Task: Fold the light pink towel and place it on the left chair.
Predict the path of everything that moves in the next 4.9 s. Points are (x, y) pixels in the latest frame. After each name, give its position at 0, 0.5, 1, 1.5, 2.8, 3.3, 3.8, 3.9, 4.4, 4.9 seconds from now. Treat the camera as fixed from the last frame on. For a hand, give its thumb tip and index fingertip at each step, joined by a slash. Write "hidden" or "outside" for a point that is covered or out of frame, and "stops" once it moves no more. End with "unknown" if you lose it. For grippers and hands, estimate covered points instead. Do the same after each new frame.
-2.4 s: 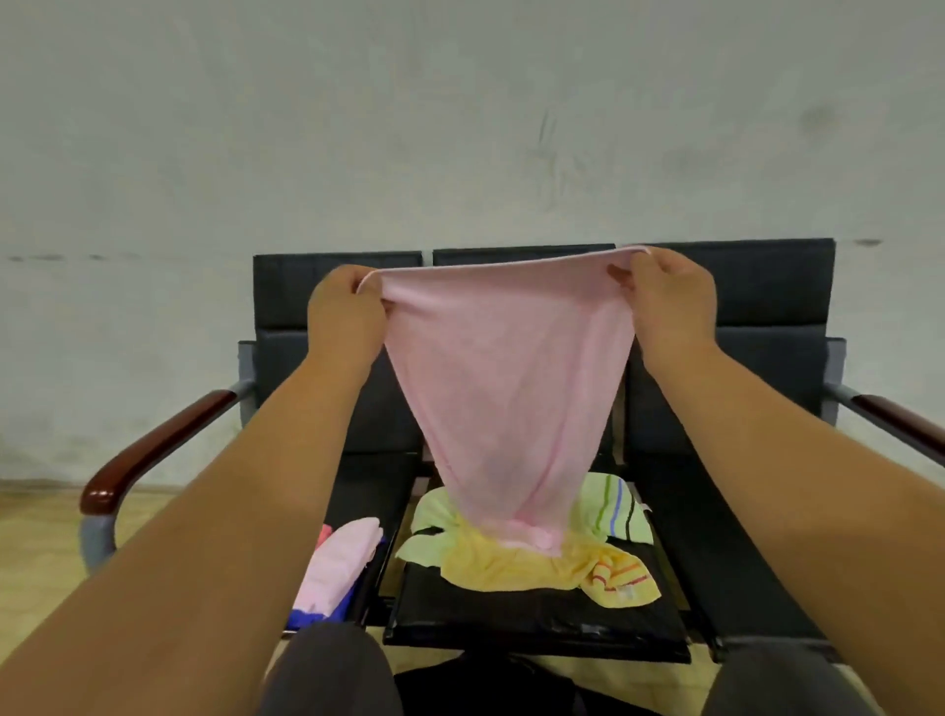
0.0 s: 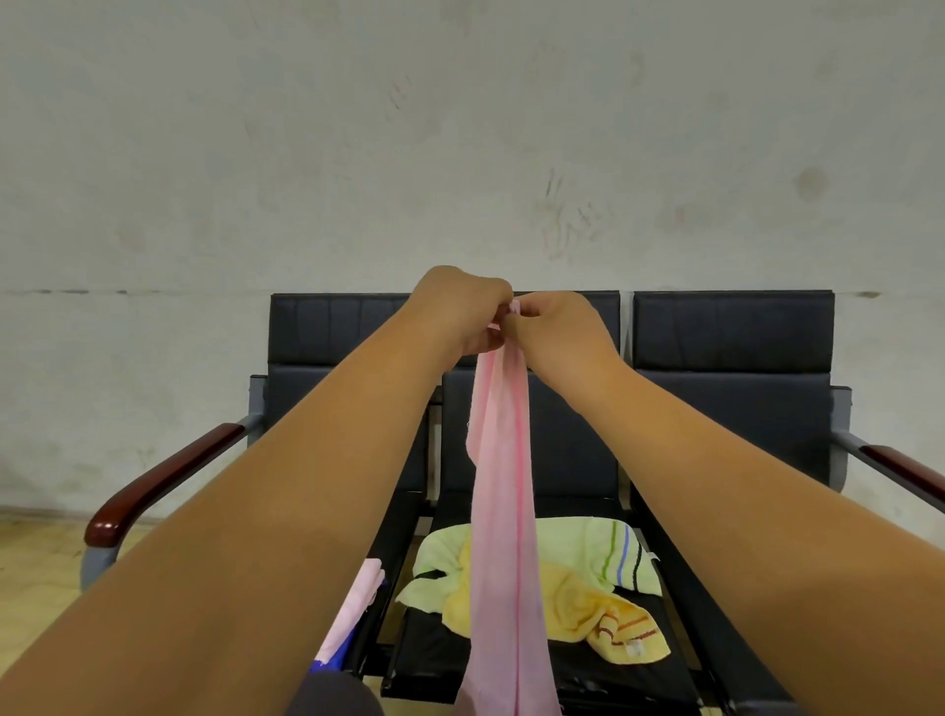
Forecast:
light pink towel: (503, 531) (510, 508) (527, 492) (553, 457) (523, 675) outside (512, 669) (510, 671) (511, 665) (507, 649)
left hand: (505, 298)/(500, 306) (489, 359)/(504, 345) (473, 304)/(474, 294) (501, 242)/(518, 254) (524, 620)/(535, 637) (494, 653)/(503, 665) (484, 609)/(502, 615) (485, 606)/(502, 609) (487, 601)/(502, 607) (483, 591)/(470, 585)
right hand: (507, 314)/(497, 334) (541, 297)/(533, 299) (581, 302)/(568, 286) (579, 284)/(564, 287) (554, 597)/(545, 611) (533, 684)/(527, 697) (539, 628)/(530, 637) (550, 609)/(548, 614) (543, 628)/(532, 626) (553, 585)/(546, 565)

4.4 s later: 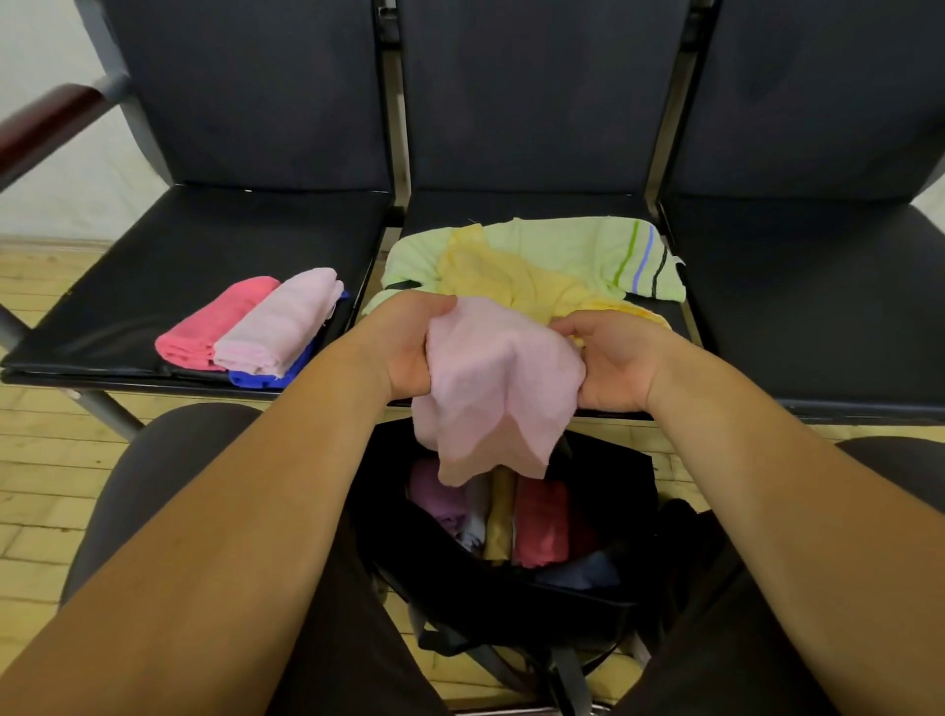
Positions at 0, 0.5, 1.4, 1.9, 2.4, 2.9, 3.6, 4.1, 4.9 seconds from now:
light pink towel: (499, 381) (494, 364) (487, 347) (474, 348) (495, 343) (487, 346) (515, 343) (510, 332) (521, 304)
left hand: (467, 312)/(489, 319) (462, 300)/(444, 294) (430, 257)/(438, 256) (423, 249)/(424, 245) (428, 217)/(412, 268) (416, 209)/(460, 258) (488, 294)/(493, 289) (467, 329)/(476, 281) (466, 233)/(483, 258)
right hand: (543, 342)/(528, 339) (562, 291)/(554, 265) (560, 269)/(567, 271) (553, 277)/(564, 280) (558, 270)/(546, 277) (534, 275)/(499, 290) (552, 318)/(538, 318) (530, 301)/(543, 279) (577, 249)/(553, 269)

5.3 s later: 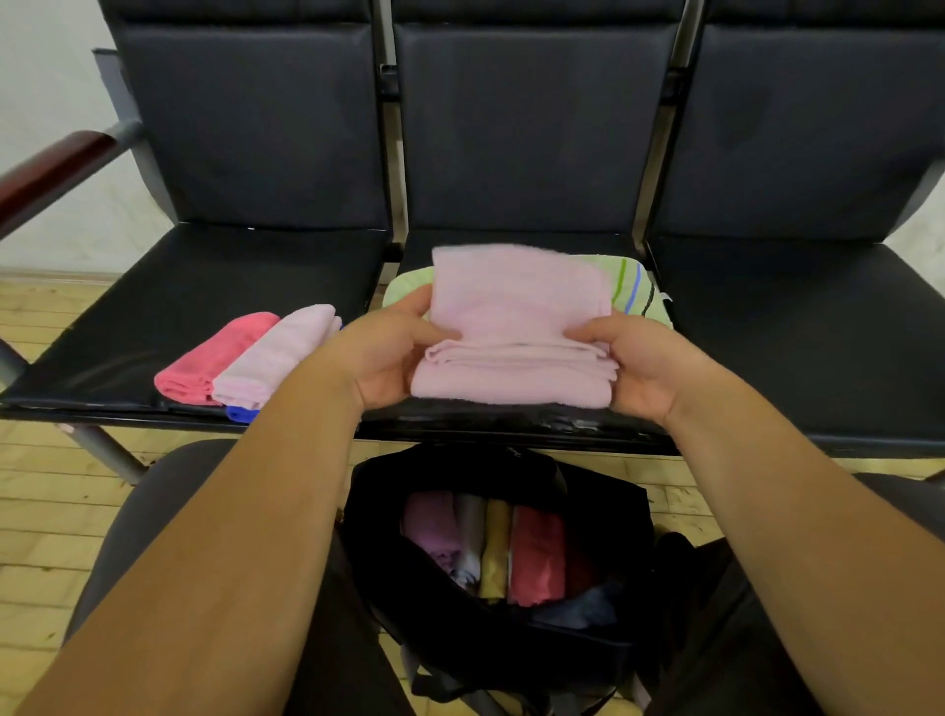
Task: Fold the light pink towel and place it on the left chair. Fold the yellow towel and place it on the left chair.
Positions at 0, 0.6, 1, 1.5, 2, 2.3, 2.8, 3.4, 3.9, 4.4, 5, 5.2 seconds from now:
light pink towel: (517, 328) (491, 358) (400, 354) (218, 295) (200, 327) (213, 335) stops
yellow striped towel: (489, 294) (489, 294) (489, 294) (489, 294) (489, 294) (489, 294) (489, 294) (489, 294) (528, 359) (537, 359) (516, 335) (515, 335)
left hand: (459, 346)/(474, 295) (459, 358)/(462, 352) (371, 361)/(360, 340) (192, 317)/(177, 317) (182, 351)/(161, 363) (180, 356)/(155, 359) (299, 316)/(304, 326) (481, 394)/(494, 369) (520, 313)/(529, 314) (557, 289)/(536, 314) (530, 291)/(519, 320) (525, 284)/(513, 306)
right hand: (565, 344)/(550, 327) (537, 335)/(530, 325) (449, 338)/(445, 321) (267, 275)/(289, 263) (231, 296)/(243, 275) (241, 302)/(264, 286) (343, 249)/(324, 255) (573, 333)/(570, 344) (567, 394)/(570, 381) (581, 278)/(566, 298) (536, 318)/(529, 291) (553, 300)/(540, 304)

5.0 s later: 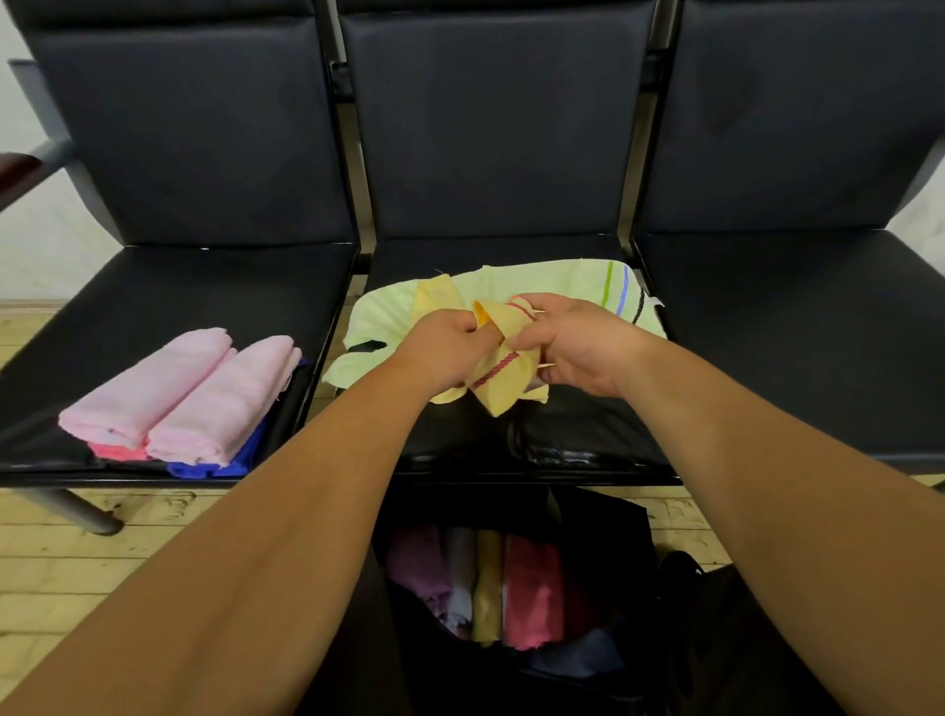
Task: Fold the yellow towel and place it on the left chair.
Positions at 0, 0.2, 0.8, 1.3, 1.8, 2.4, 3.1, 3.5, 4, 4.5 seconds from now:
yellow striped towel: (496, 354) (494, 354) (481, 347) (476, 346) (466, 296) (470, 152) (512, 205) (487, 197) (531, 191) (508, 200)
left hand: (503, 315)/(492, 347) (495, 308)/(483, 334) (429, 281)/(410, 296) (350, 311)/(358, 302) (257, 172)/(272, 176) unknown
right hand: (511, 346)/(502, 313) (529, 323)/(516, 327) (549, 303)/(561, 336) (579, 334)/(581, 311) (623, 144)/(612, 186) unknown

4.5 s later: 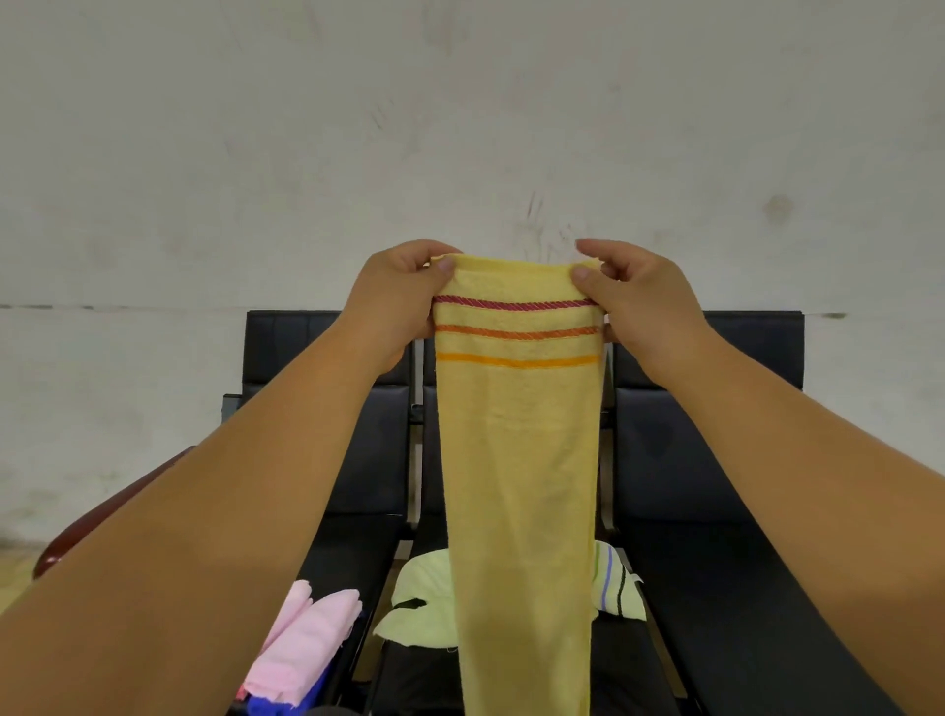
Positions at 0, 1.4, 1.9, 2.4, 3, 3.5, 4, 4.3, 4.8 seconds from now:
yellow striped towel: (520, 495) (495, 640) (515, 661) (512, 661) (513, 659) outside outside outside outside
left hand: (447, 262)/(464, 262) (445, 502)/(499, 554) (484, 623)/(497, 584) (474, 613)/(461, 583) (476, 587)/(469, 587) outside outside outside/(457, 710) (448, 657)/(448, 651)
right hand: (577, 265)/(575, 242) (550, 486)/(521, 484) (559, 582)/(536, 582) (540, 589)/(559, 547) (550, 607)/(552, 604) outside outside (530, 707)/outside (544, 660)/(544, 655)

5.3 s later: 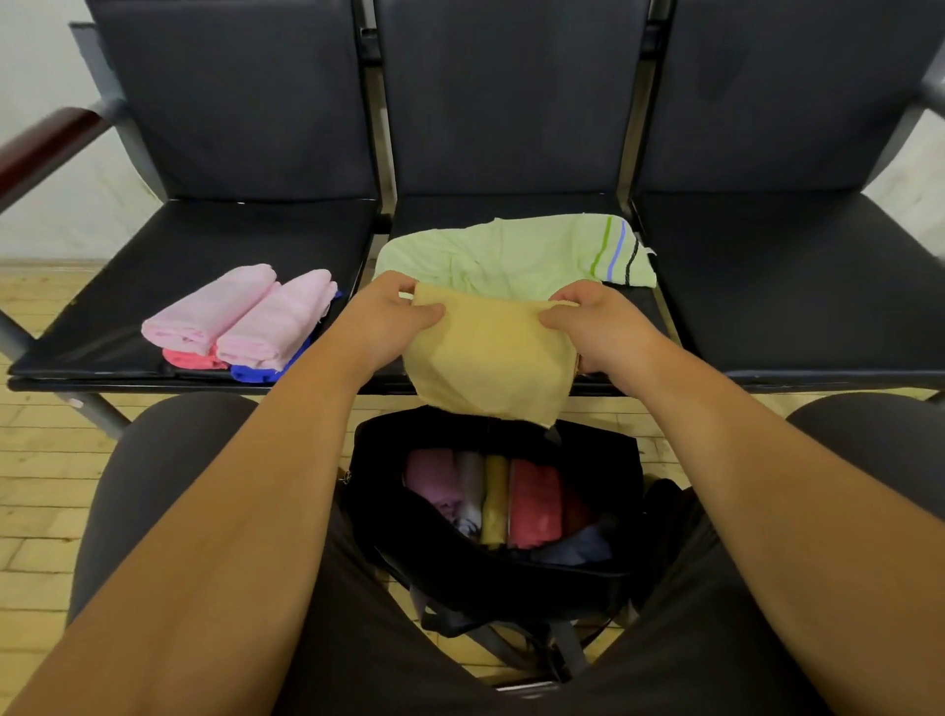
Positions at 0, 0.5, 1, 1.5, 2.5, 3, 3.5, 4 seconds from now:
yellow striped towel: (490, 351) (502, 406) (496, 380) (504, 362) (510, 311) (464, 325) (359, 318) (260, 279)
left hand: (443, 306)/(427, 291) (463, 349)/(468, 354) (455, 352)/(448, 348) (459, 284)/(456, 292) (433, 279)/(453, 289) (426, 313)/(418, 311) (329, 313)/(306, 326) (239, 299)/(220, 310)
right hand: (542, 316)/(541, 311) (542, 342)/(531, 341) (533, 372)/(538, 366) (532, 316)/(528, 321) (572, 263)/(547, 269) (503, 307)/(499, 302) (398, 294)/(414, 295) (290, 236)/(297, 233)

